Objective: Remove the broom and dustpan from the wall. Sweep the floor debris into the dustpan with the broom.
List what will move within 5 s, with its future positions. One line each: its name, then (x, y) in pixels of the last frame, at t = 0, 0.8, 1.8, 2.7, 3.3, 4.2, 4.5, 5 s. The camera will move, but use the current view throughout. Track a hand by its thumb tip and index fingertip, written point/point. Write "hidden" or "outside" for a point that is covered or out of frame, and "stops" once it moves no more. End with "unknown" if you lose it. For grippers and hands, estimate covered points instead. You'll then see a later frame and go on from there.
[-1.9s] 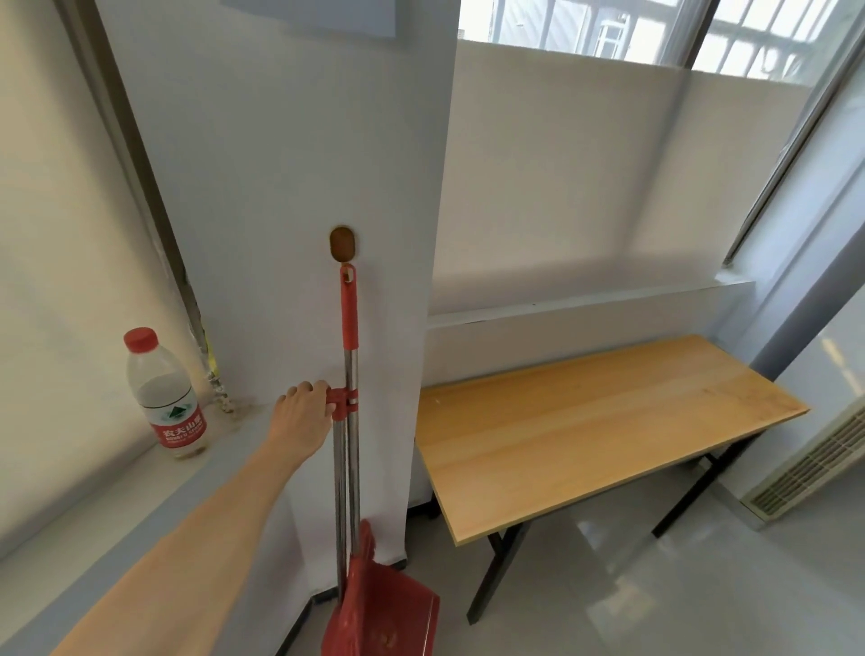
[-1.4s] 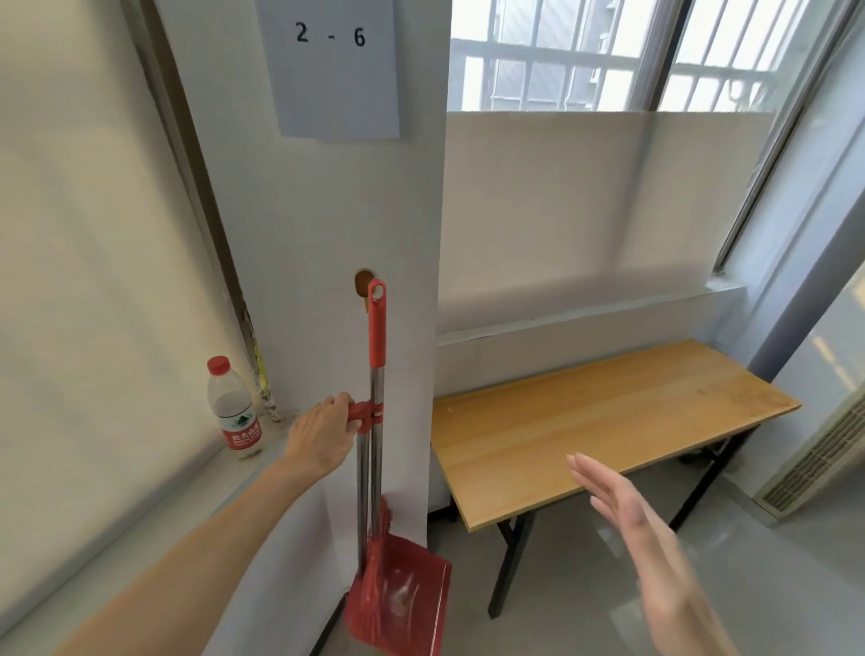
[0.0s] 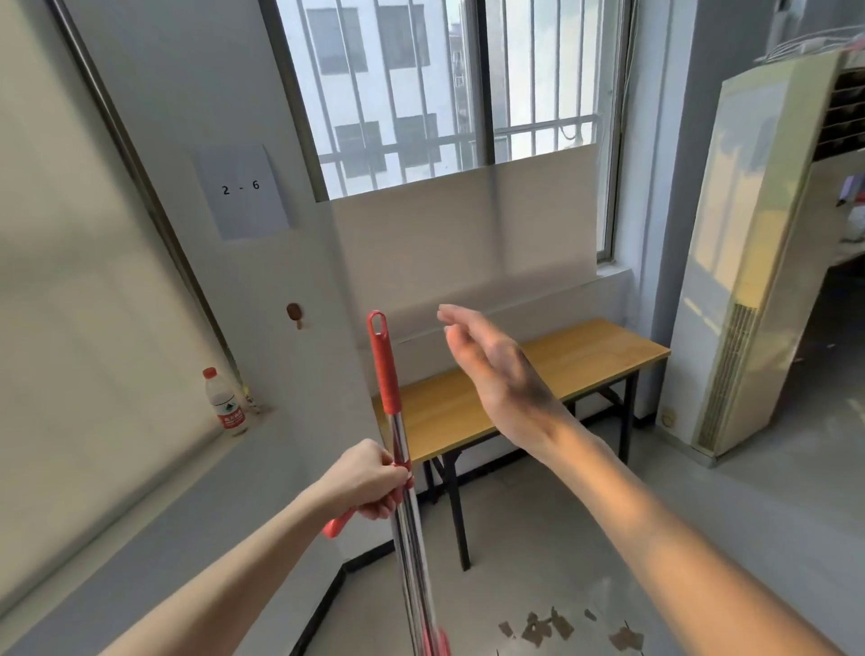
red broom with metal handle: (408, 494) outside outside outside outside outside outside outside
red long-handled dustpan: (411, 595) outside outside outside outside outside outside (574, 620)
pile of cardboard and plastic scraps: (561, 630) (561, 630) (561, 630) (561, 630) (561, 630) outside outside outside
left hand: (397, 478)/(403, 492) (532, 602)/(516, 609) outside outside outside outside outside outside
right hand: (449, 330)/(437, 307) (513, 498)/(516, 472) outside outside outside outside outside outside

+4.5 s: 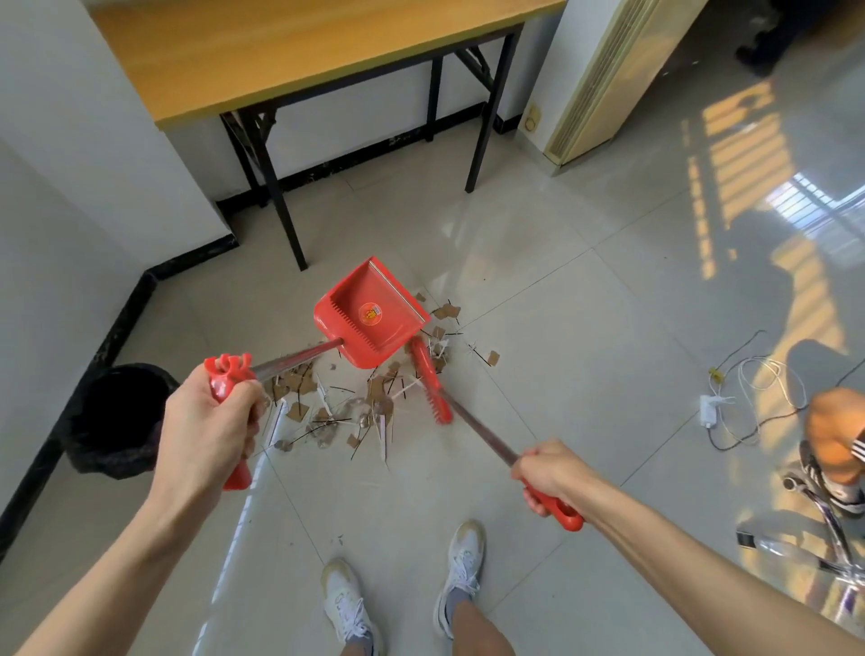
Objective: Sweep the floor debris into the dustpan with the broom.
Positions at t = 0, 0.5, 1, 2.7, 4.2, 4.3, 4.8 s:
red broom with metal handle: (476, 426) (563, 337) (501, 375) (448, 311) (313, 384) (324, 397) (285, 405)
red long-handled dustpan: (362, 318) (379, 273) (369, 278) (315, 220) (95, 279) (87, 280) (77, 335)
pile of cardboard and plastic scraps: (365, 392) (401, 344) (402, 338) (346, 303) (229, 397) (223, 407) (189, 467)
left hand: (253, 395)/(252, 397) (313, 350)/(304, 328) (307, 353)/(304, 335) (238, 319)/(241, 309) (34, 394)/(23, 379) (26, 397)/(12, 382) (19, 432)/(5, 420)
right hand: (520, 479)/(518, 481) (581, 375)/(577, 376) (526, 421)/(522, 425) (467, 352)/(459, 354) (371, 393)/(375, 404) (386, 403)/(392, 413) (368, 384)/(378, 386)

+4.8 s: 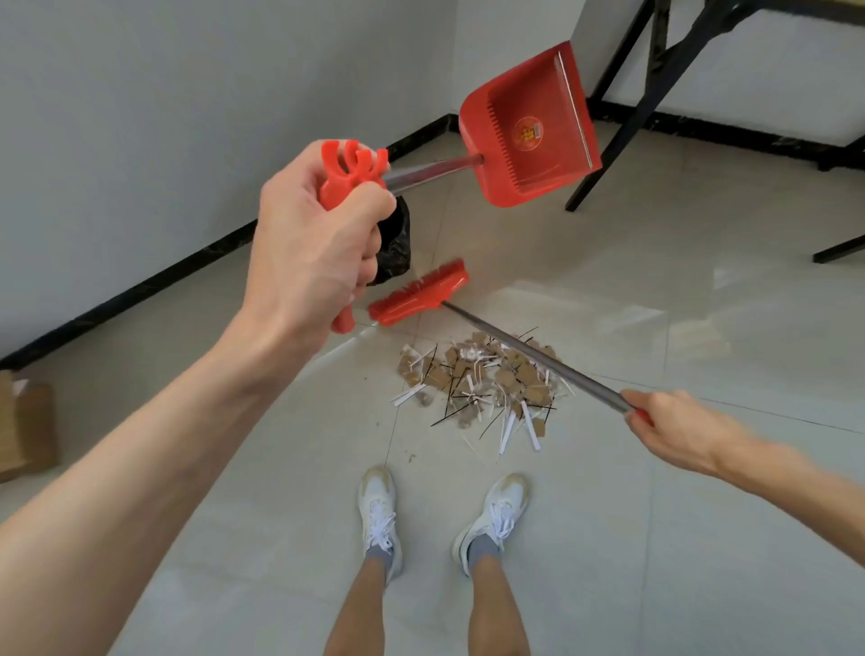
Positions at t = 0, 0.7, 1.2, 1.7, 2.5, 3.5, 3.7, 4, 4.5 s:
red broom with metal handle: (520, 348) (553, 385) (534, 335) (620, 367) (694, 329) (677, 321) (646, 334) (607, 370) (651, 436)
red long-handled dustpan: (520, 133) (478, 148) (534, 130) (569, 167) (651, 195) (643, 184) (615, 190) (571, 196) (552, 266)
pile of cardboard and plastic scraps: (484, 381) (494, 379) (523, 371) (547, 377) (577, 370) (577, 370) (577, 370) (542, 377) (528, 409)
left hand: (381, 201)/(384, 178) (362, 226)/(364, 205) (387, 202)/(392, 180) (403, 240)/(413, 220) (472, 235)/(488, 218) (479, 222)/(496, 211) (451, 228)/(468, 217) (422, 244)/(436, 230) (375, 260)/(379, 261)
right hand: (631, 410)/(636, 421) (650, 361)/(632, 359) (633, 321)/(621, 317) (741, 378)/(737, 377) (774, 370)/(785, 391) (738, 374)/(739, 388) (689, 384)/(678, 395) (657, 426)/(645, 427) (722, 517)/(700, 517)

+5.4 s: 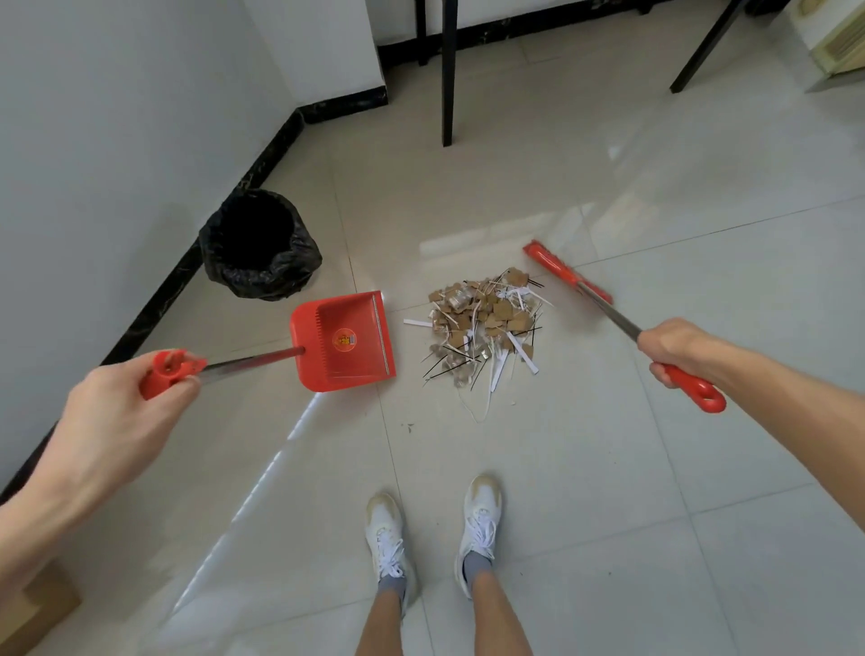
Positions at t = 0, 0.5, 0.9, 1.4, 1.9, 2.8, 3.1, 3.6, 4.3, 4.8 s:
red broom with metal handle: (611, 312) (582, 333) (515, 351) (459, 361) (509, 352) (458, 440) (411, 441) (481, 436) (457, 308) (471, 390)
red long-handled dustpan: (335, 342) (313, 359) (333, 352) (337, 348) (340, 354) (300, 426) (311, 421) (320, 419) (324, 410) (274, 405)
pile of cardboard and plastic scraps: (482, 325) (482, 325) (473, 330) (434, 344) (417, 358) (405, 393) (388, 390) (385, 392) (377, 387) (352, 379)
left hand: (204, 373)/(212, 371) (218, 333)/(232, 336) (255, 307)/(249, 324) (322, 292)/(316, 302) (260, 297)/(253, 317) (234, 393)/(235, 408) (265, 382)/(255, 400) (223, 388)/(216, 407) (195, 458)/(199, 462) (149, 454)/(157, 461)
right hand: (661, 350)/(655, 365) (624, 371)/(615, 378) (529, 385)/(523, 387) (492, 390)/(489, 391) (563, 387)/(561, 399) (475, 479)/(465, 475) (432, 465)/(432, 464) (531, 460)/(533, 469) (495, 347)/(489, 363) (537, 422)/(536, 438)

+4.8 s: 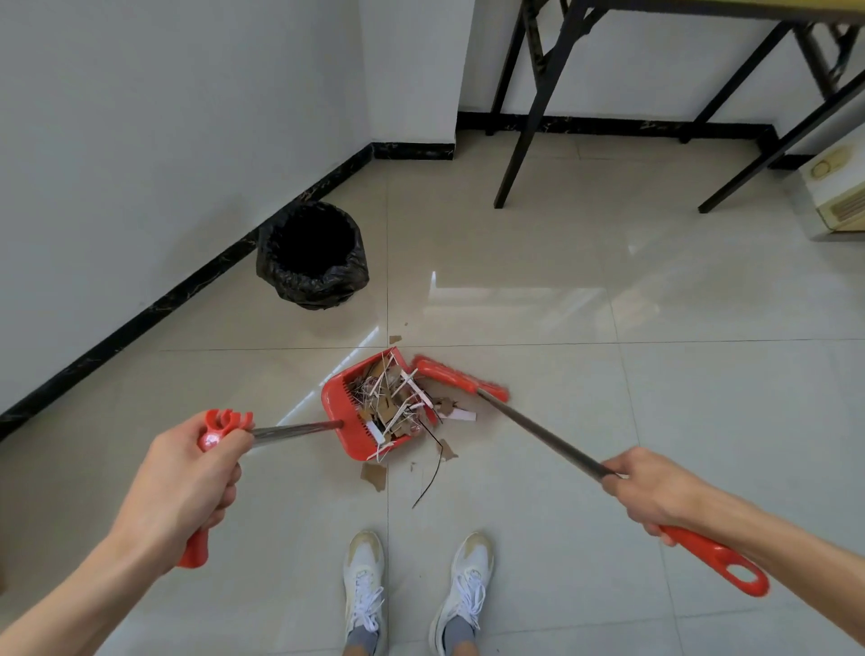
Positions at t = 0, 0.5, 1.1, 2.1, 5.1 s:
red broom with metal handle: (547, 436) (476, 363) (541, 405) (483, 463) (629, 461)
red long-handled dustpan: (370, 408) (343, 400) (312, 378) (332, 357) (395, 349)
pile of cardboard and plastic scraps: (388, 402) (361, 393) (329, 368) (350, 351) (411, 346)
left hand: (248, 430)/(248, 439) (164, 452)/(168, 450) (117, 448)/(124, 443) (145, 406)/(150, 401) (210, 354)/(220, 353)
right hand: (616, 480)/(610, 496) (528, 397)/(525, 402) (640, 450)/(622, 429) (599, 473)/(561, 453) (773, 485)/(733, 458)

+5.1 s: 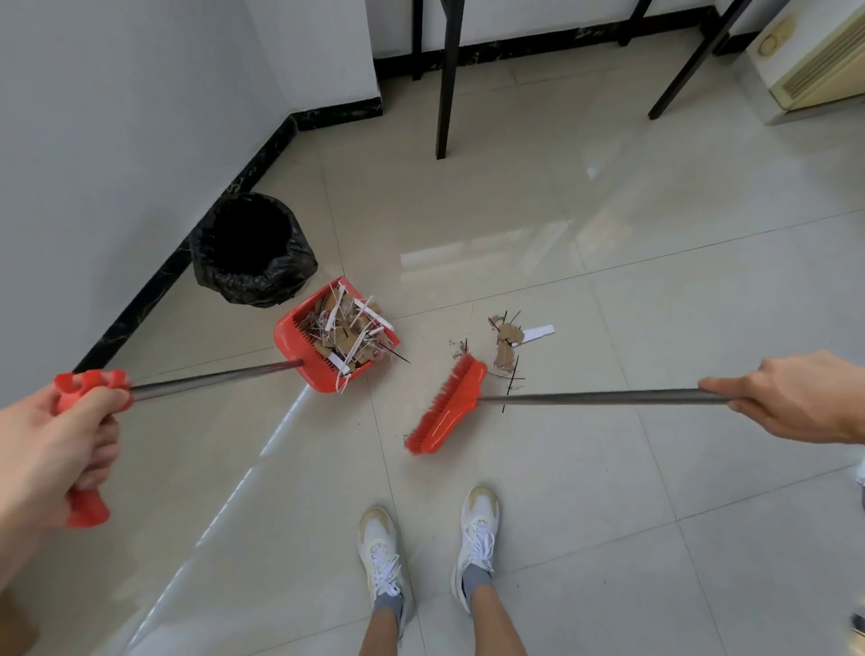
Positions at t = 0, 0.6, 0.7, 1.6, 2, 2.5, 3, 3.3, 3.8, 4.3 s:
red broom with metal handle: (588, 398) (475, 409) (505, 391) (623, 297) (602, 387) (631, 418) (503, 433) (440, 443) (487, 452) (558, 441)
red long-handled dustpan: (328, 338) (337, 313) (335, 314) (344, 345) (365, 368) (378, 384) (376, 391) (364, 393) stops
pile of cardboard and plastic scraps: (345, 331) (353, 307) (352, 306) (362, 341) (384, 363) (398, 384) (395, 390) (380, 396) (377, 400) (386, 396)
left hand: (117, 390)/(127, 387) (117, 361)/(111, 370) (121, 358)/(118, 364) (124, 395)/(134, 394) (188, 385)/(190, 389) (243, 368)/(246, 373) (289, 359)/(282, 374) (296, 365)/(295, 375) (297, 362)/(292, 373) (304, 365)/(303, 372)
right hand: (725, 395)/(687, 375) (553, 390)/(523, 384) (585, 365)/(549, 362) (729, 325)/(721, 331) (677, 424)/(663, 433) (682, 468)/(673, 475) (521, 473)/(512, 471) (466, 485)/(457, 485) (529, 492)/(537, 507) (590, 482)/(582, 494)

